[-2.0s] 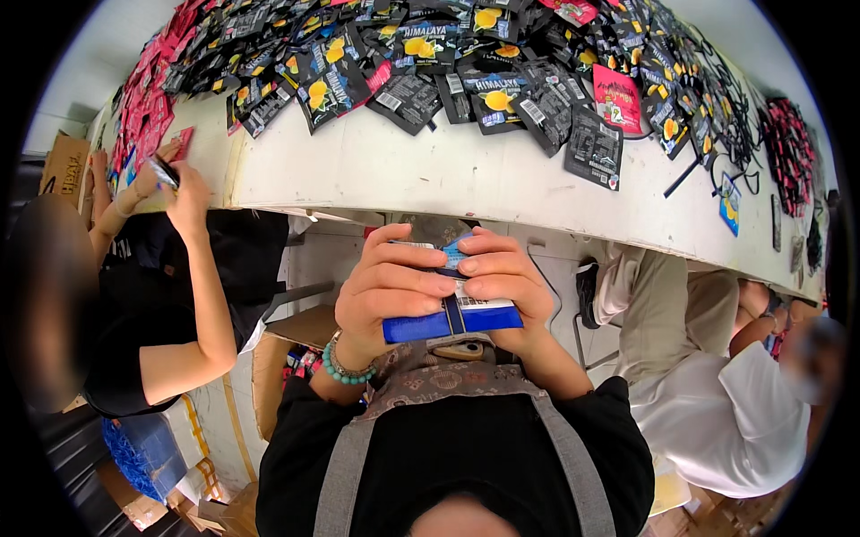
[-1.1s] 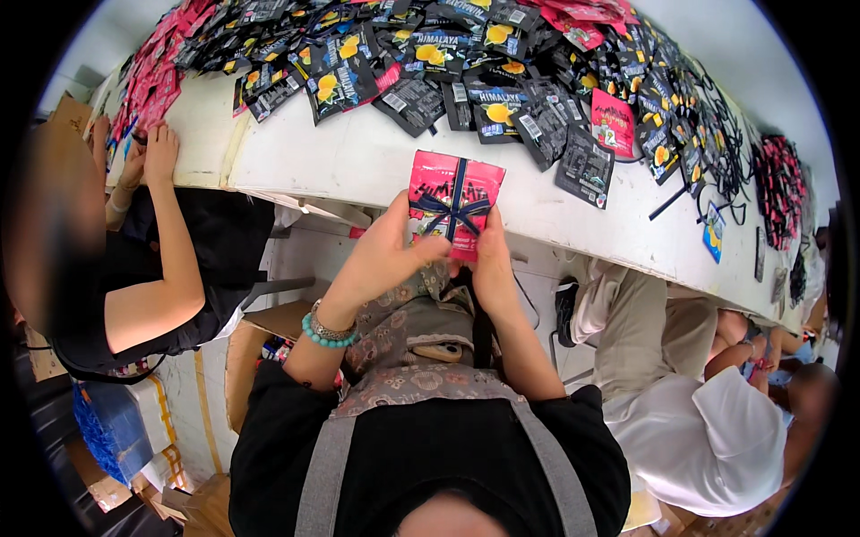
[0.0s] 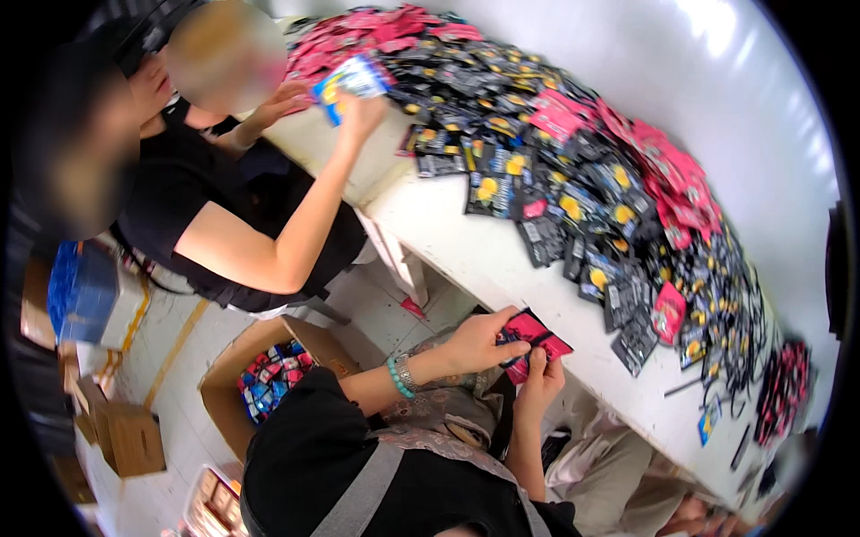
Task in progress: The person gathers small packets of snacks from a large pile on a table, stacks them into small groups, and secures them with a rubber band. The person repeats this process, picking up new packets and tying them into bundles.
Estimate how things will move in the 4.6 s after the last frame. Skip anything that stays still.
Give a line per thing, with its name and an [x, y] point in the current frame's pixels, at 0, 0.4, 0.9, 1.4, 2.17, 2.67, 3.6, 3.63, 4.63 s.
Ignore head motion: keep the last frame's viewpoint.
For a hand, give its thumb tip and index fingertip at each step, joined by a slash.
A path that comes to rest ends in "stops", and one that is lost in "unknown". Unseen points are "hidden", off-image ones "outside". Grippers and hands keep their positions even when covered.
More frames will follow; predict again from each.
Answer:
ribbon-tied bundle of snack packets: [532, 344] [530, 304] [546, 294] [526, 302] [385, 336] hidden hidden hidden hidden
left hand: [527, 348]/[521, 310] [527, 312]/[509, 277] [543, 286]/[533, 278] [506, 292]/[519, 279] [380, 353]/[391, 317] [455, 251]/[467, 215] [543, 195]/[545, 153] [543, 193]/[546, 151] [577, 250]/[578, 250]
right hand: [538, 347]/[533, 339] [542, 323]/[557, 305] [571, 294]/[571, 292] [542, 309]/[548, 302] [505, 343]/[507, 331] outside [564, 235]/[606, 219] [565, 236]/[607, 217] [686, 333]/[705, 322]

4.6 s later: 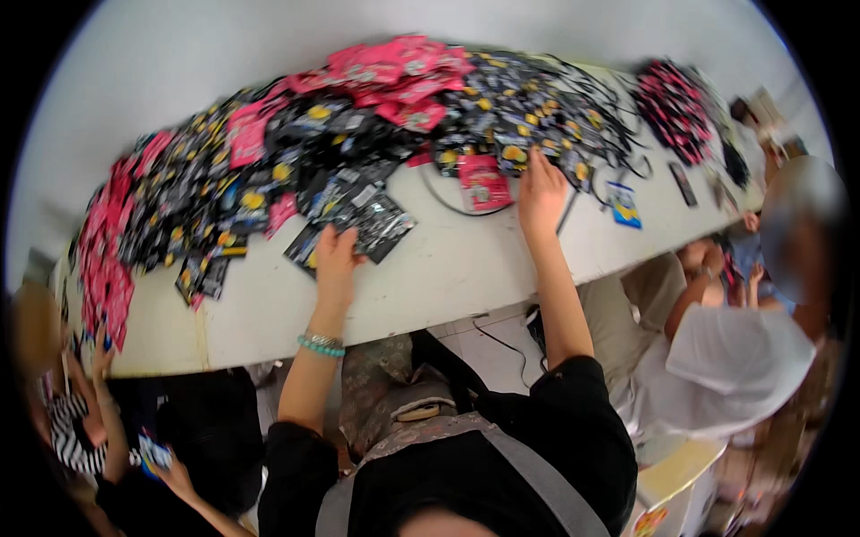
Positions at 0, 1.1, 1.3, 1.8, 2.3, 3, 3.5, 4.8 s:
stack of black and pink snack packets: [317, 247] [307, 287] [335, 324] [321, 303] [345, 304] [171, 233] [181, 230] [187, 214]
left hand: [353, 227]/[355, 225] [312, 289]/[310, 280] [331, 319]/[332, 293] [307, 307]/[311, 287] [365, 312]/[349, 290] [173, 242]/[171, 224] [187, 231]/[190, 227] [200, 214]/[197, 210]
right hand: [521, 174]/[529, 150] [417, 268]/[413, 243] [379, 300]/[367, 279] [389, 269]/[398, 244] [371, 293]/[374, 269] [250, 199]/[243, 199] [242, 179]/[246, 176] [252, 107]/[257, 106]

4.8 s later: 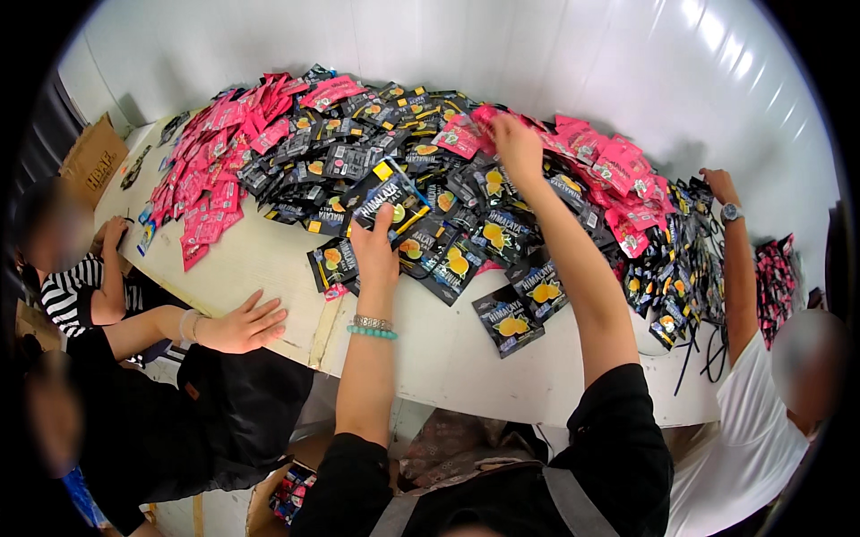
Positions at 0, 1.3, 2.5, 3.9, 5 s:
stack of black and pink snack packets: [388, 201] [541, 382] [541, 367] stops
dark blue ribbon: hidden hidden [546, 382] [437, 486] [435, 467]
left hand: [389, 204]/[380, 194] [530, 388]/[522, 342] [456, 141]/[468, 135] [689, 408]/[554, 241] [395, 333]/[422, 232]
right hand: [490, 127]/[491, 127] [539, 376]/[560, 340] [597, 427]/[597, 406] [448, 471]/[428, 464] [442, 459]/[434, 458]

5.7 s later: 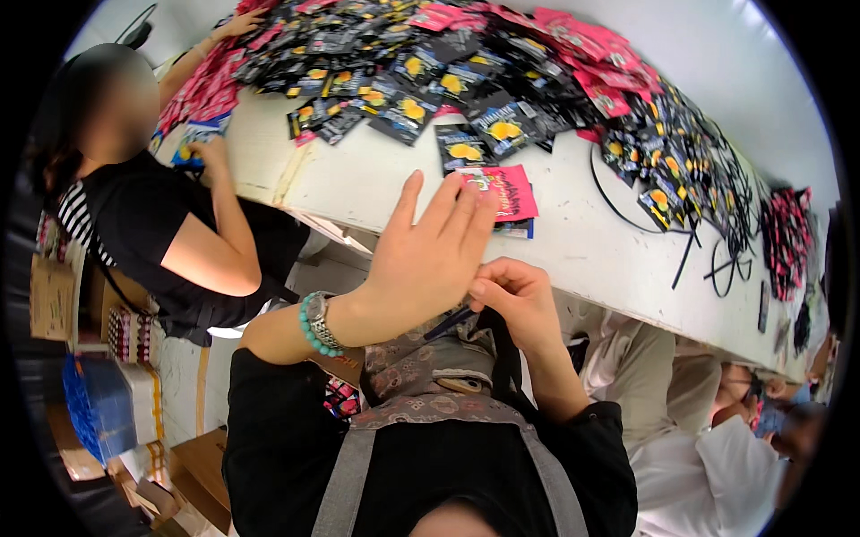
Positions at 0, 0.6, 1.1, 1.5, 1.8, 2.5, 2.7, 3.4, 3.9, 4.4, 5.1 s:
stack of black and pink snack packets: [503, 199] [497, 202] [500, 211] [497, 209] [497, 226] [483, 321] [460, 366] [441, 434] [438, 435] [434, 439] [437, 432]
dark blue ribbon: [453, 321] [513, 303] [491, 295] [496, 293] [495, 300] hidden hidden [419, 401] [425, 407] [452, 382] [433, 389]
left hand: [468, 249]/[484, 200] [483, 199]/[449, 196] [482, 235]/[450, 174] [482, 225]/[464, 187] [481, 243]/[469, 202] [460, 337]/[467, 297] [433, 376]/[436, 341] [427, 421]/[434, 417] [427, 421]/[432, 414] [435, 415]/[428, 380] [415, 429]/[415, 422]
right hand: [473, 283]/[473, 284] [500, 204]/[510, 202] [499, 222]/[504, 221] [494, 230]/[503, 226] [495, 241]/[505, 236] [476, 333]/[512, 280] [459, 377]/[459, 348] [483, 430]/[474, 419] [458, 415]/[450, 406] [458, 417]/[445, 404] [451, 402]/[432, 395]

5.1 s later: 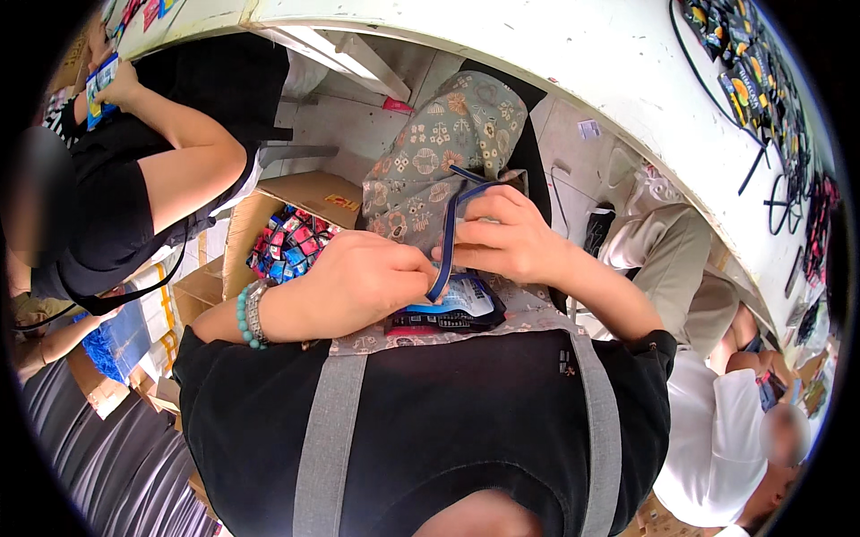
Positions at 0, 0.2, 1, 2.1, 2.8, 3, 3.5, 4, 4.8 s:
stack of black and pink snack packets: [450, 305] [456, 309] [434, 146] [542, 21] [538, 24] [536, 27] [529, 27] [540, 20] [543, 18]
dark blue ribbon: [449, 242] [446, 243] [385, 97] [544, 21] [529, 21] [485, 8] [468, 11] [498, 20] [532, 30]
left hand: [421, 299]/[422, 290] [416, 315]/[412, 305] [400, 127]/[362, 143] outside/[490, 11] outside outside outside [541, 30]/outside [523, 45]/[526, 16]
right hand: [471, 262]/[447, 250] [451, 275]/[440, 268] [459, 162]/[454, 142] [555, 21]/[565, 43] [551, 35]/[568, 47] [553, 30]/[562, 46] [543, 24]/[554, 45] [539, 21]/[552, 45] [547, 7]/[563, 56]

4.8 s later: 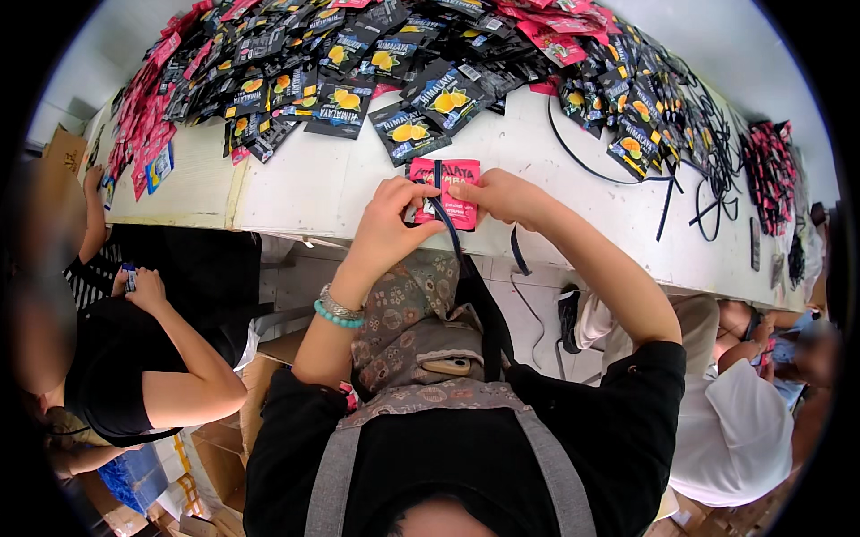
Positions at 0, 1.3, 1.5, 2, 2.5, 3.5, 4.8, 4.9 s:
stack of black and pink snack packets: [443, 193] [440, 197] [441, 198] [446, 201] [480, 192] [491, 195] [472, 198] [471, 197]
dark blue ribbon: [438, 208] [398, 196] [422, 190] [438, 210] [500, 166] [512, 159] [455, 230] [455, 231]
left hand: [434, 223]/[430, 197] [374, 187]/[382, 180] [415, 181]/[435, 167] [454, 162]/[457, 171] [479, 163]/[474, 167] [485, 177]/[494, 165] [463, 189]/[474, 175] [463, 186]/[471, 172]
right hand: [442, 186]/[468, 215] [447, 193]/[468, 212] [444, 191]/[465, 211] [441, 187]/[468, 209] [491, 157]/[497, 157] [515, 141]/[516, 148] [481, 167]/[464, 160] [479, 169]/[461, 159]

